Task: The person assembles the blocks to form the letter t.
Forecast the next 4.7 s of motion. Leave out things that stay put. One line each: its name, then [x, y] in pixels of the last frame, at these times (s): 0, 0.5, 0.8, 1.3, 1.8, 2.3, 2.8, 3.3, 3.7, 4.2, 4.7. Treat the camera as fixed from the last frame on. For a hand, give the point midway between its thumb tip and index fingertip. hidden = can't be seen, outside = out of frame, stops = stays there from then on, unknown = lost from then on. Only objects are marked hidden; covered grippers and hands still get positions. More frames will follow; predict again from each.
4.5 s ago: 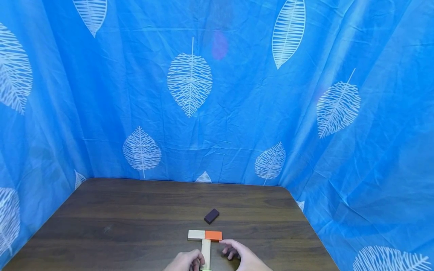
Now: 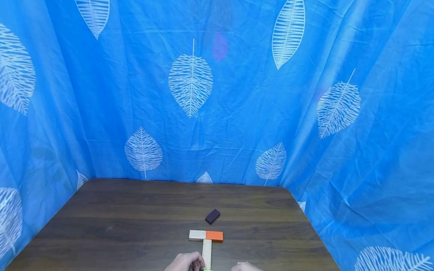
left hand: outside outside outside outside outside outside outside outside [201, 267] [205, 260] [207, 252]

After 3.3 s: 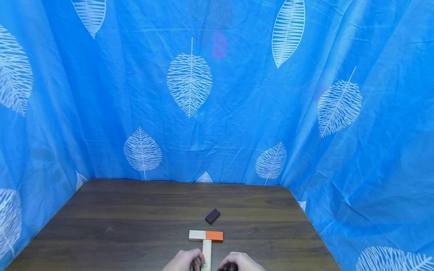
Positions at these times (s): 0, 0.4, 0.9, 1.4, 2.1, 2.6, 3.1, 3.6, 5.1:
left hand: outside [201, 268] [205, 261] [207, 252] [207, 238] [210, 228] [211, 226] [209, 224] [211, 229]
right hand: outside [223, 270] [223, 262] [226, 258] stops

